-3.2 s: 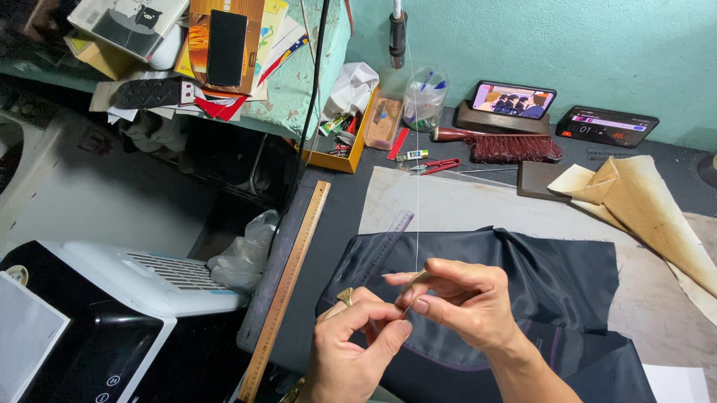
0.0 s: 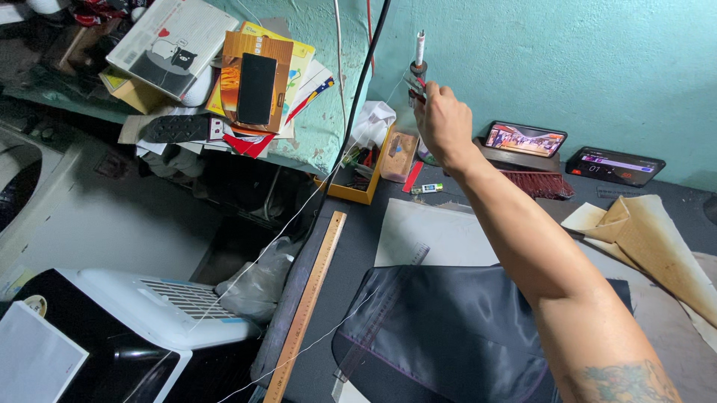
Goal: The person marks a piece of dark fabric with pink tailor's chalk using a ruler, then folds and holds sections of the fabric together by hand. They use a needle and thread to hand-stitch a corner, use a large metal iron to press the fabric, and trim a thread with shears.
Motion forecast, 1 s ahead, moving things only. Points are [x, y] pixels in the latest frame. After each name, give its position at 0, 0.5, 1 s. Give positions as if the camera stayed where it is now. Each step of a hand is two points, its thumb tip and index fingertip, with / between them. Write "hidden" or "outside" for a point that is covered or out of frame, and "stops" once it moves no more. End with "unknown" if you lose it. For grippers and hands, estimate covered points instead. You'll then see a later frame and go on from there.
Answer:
red thread snips: [416, 90] [412, 90] [451, 169]
right hand: [418, 107]/[430, 95] [416, 109]/[424, 100] [443, 195]/[449, 186]

